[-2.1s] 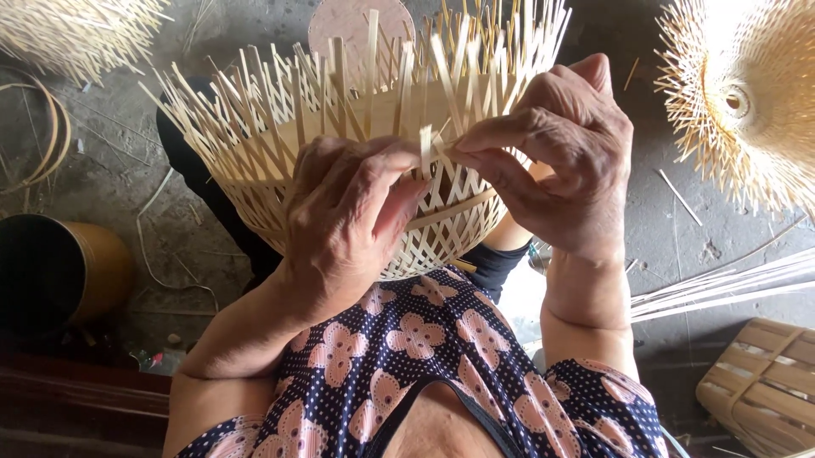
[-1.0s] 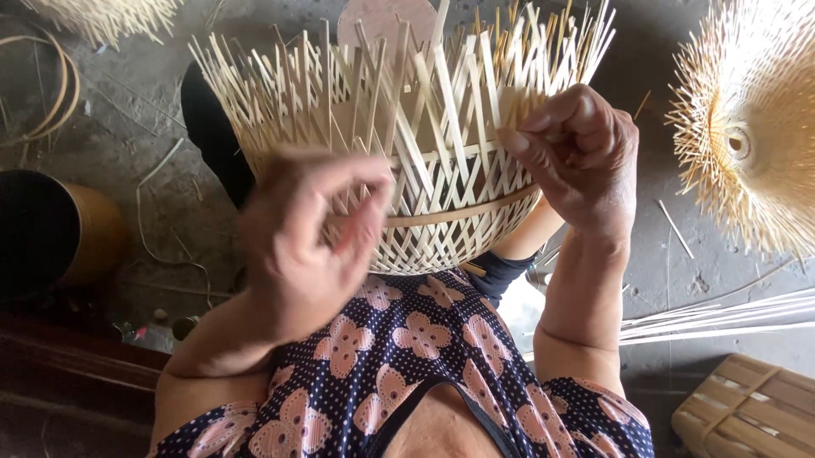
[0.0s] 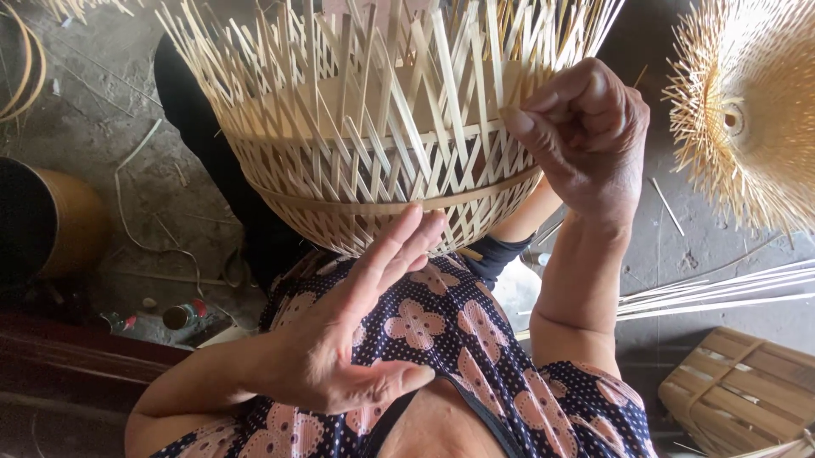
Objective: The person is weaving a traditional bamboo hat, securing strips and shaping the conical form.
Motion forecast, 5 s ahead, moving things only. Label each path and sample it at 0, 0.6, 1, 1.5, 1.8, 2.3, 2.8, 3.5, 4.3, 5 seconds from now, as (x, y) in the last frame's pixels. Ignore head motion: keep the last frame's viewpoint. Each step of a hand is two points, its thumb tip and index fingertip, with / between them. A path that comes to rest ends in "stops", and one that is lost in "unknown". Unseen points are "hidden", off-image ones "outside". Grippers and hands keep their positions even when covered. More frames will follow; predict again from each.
woven bamboo hat on its mould: (386, 117) (383, 111) (380, 107) (397, 129) (404, 128) (401, 129) (401, 131) (402, 130) (403, 127) (410, 126)
thin flexible bamboo weaving strip: (484, 126) (483, 121) (480, 120) (480, 127) (482, 127) (482, 128) (481, 127) (480, 128) (471, 137) (478, 133)
left hand: (424, 379)/(396, 218) (402, 408)/(396, 206) (397, 397)/(393, 200) (390, 94)/(381, 57) (409, 107)/(392, 67) (402, 115)/(375, 113) (410, 107)/(402, 78) (428, 114)/(413, 117) (425, 99)/(419, 88) (463, 95)/(447, 84)
right hand: (510, 113)/(543, 120) (506, 107)/(540, 116) (505, 106)/(539, 116) (503, 116)/(534, 122) (506, 116)/(534, 122) (502, 120)/(532, 126) (501, 120)/(529, 122) (493, 122)/(526, 121) (483, 136)/(515, 134) (491, 123)/(525, 125)

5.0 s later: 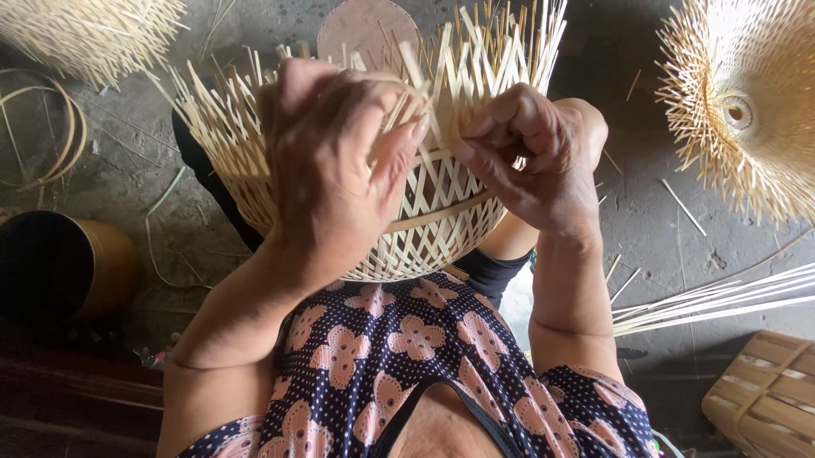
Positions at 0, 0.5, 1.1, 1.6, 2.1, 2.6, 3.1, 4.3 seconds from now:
thin flexible bamboo weaving strip: (448, 153) (447, 152) (541, 210) (556, 123) (477, 147) (453, 151) (453, 150) (459, 145)
left hand: (423, 121)/(404, 114) (422, 141)/(393, 104) (441, 172)/(439, 166) (438, 163)/(432, 154) (431, 160)/(421, 168) (425, 108)/(394, 31) (425, 125)/(418, 120) (465, 125)/(456, 70)
right hand: (460, 143)/(489, 141) (455, 155)/(477, 148) (448, 140)/(472, 104) (508, 173)/(513, 161) (491, 132)/(525, 120) (469, 148)/(504, 137) (466, 149)/(499, 136) (468, 144)/(493, 133)

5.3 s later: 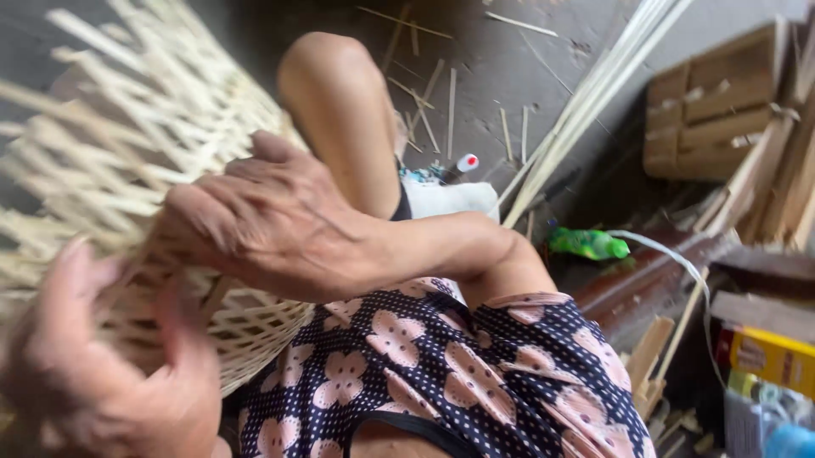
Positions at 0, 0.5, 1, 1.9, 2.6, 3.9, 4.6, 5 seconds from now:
woven bamboo hat on its mould: (134, 204) (162, 177) (185, 156) (63, 298) (54, 310) (38, 318) (29, 325) (26, 327)
small glue bottle with red nozzle: (461, 167) (461, 167) (461, 167) (401, 107) (270, 252) (38, 337) (98, 207) (477, 124)
thin flexible bamboo weaving strip: hidden hidden hidden (202, 250) (189, 261) (169, 275) (162, 276) (146, 287)
right hand: (185, 221)/(202, 205) (377, 42)/(384, 21) (478, 170)/(498, 137) (397, 91)/(418, 58) (278, 248)/(254, 218) (242, 240)/(167, 221) (327, 141)/(303, 67) (471, 120)/(483, 109)

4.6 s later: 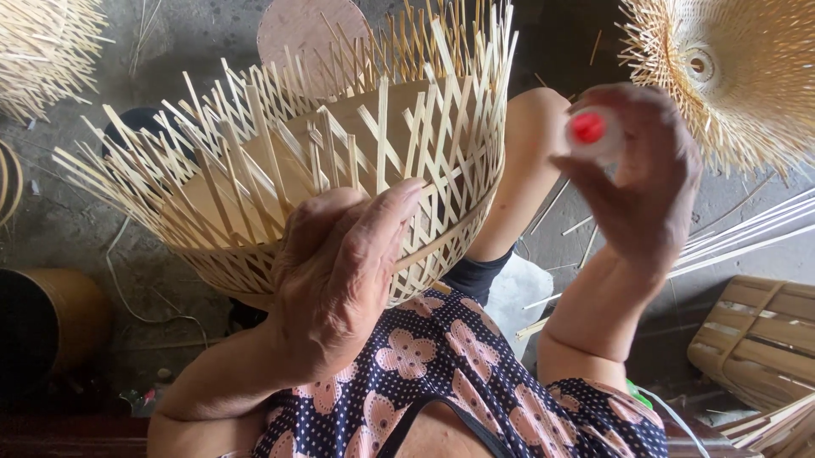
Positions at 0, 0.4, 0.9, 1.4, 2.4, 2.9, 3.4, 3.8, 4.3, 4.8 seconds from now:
woven bamboo hat on its mould: (325, 165) (326, 165) (289, 201) (289, 201) (295, 205) (434, 129) (337, 91) (341, 82) (337, 80) (303, 83)
small glue bottle with red nozzle: (592, 131) (575, 218) (561, 254) (548, 247) (548, 247) (548, 247) hidden hidden hidden hidden
thin flexible bamboo weaving strip: (430, 188) (393, 189) (393, 189) (393, 189) hidden hidden hidden hidden hidden hidden
pointed bamboo locking stick: hidden hidden hidden (400, 280) (409, 299) (429, 210) (443, 149) (432, 119) (396, 15) outside
left hand: (405, 220)/(406, 188) (342, 213)/(328, 188) (207, 247)/(171, 254) (274, 230)/(246, 235) (158, 179)/(137, 140) (174, 102)/(197, 71) (167, 28)/(230, 24) (206, 52)/(259, 49) (207, 67)/(242, 77) (196, 47)/(212, 41)
right hand: (544, 165)/(583, 108) (559, 212)/(575, 210) (550, 245)/(568, 239) (550, 225)/(598, 227) (556, 78)/(539, 29) (581, 48)/(549, 27) outside outside outside outside

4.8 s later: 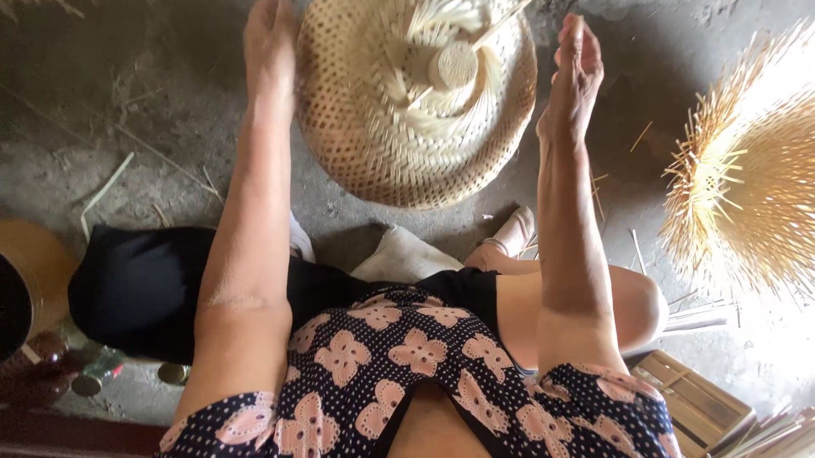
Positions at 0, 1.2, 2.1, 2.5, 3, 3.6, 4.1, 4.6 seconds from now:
woven bamboo hat on its mould: (415, 92) (337, 88) (251, 43) (254, 38) (267, 54) (279, 49) (294, 52) (418, 105)
pointed bamboo locking stick: (494, 28) (353, 5) outside outside outside outside outside hidden
left hand: outside (287, 43)/(289, 50) (320, 58)/(311, 54) (323, 60)/(314, 57) (262, 69)/(272, 60) (309, 58)/(300, 55) (314, 60)/(309, 57) unknown
right hand: (572, 30)/(576, 20) (430, 73)/(460, 22) (338, 41)/(345, 37) (341, 44)/(350, 39) (360, 20)/(357, 19) (418, 28)/(436, 11) (425, 28)/(441, 10) (558, 74)/(562, 67)

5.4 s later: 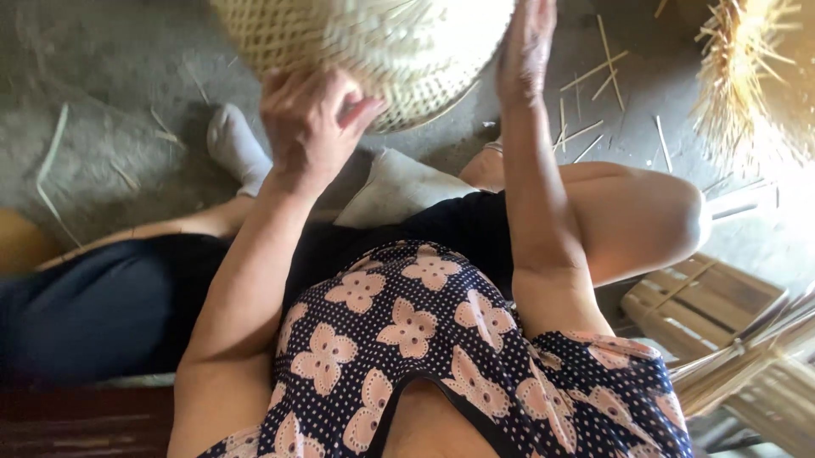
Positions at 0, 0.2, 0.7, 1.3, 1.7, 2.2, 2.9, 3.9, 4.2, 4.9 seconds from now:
woven bamboo hat on its mould: (369, 45) (371, 26) (384, 19) (343, 0) outside (356, 33) (352, 36) (349, 26) (349, 26) (348, 10)
pointed bamboo locking stick: hidden hidden outside outside outside outside outside outside (532, 25) (498, 11)
left hand: (383, 96)/(349, 105) (367, 45)/(344, 50) outside outside outside outside outside outside outside outside
right hand: outside outside outside outside outside outside outside outside (511, 5)/(509, 19) outside/(477, 1)

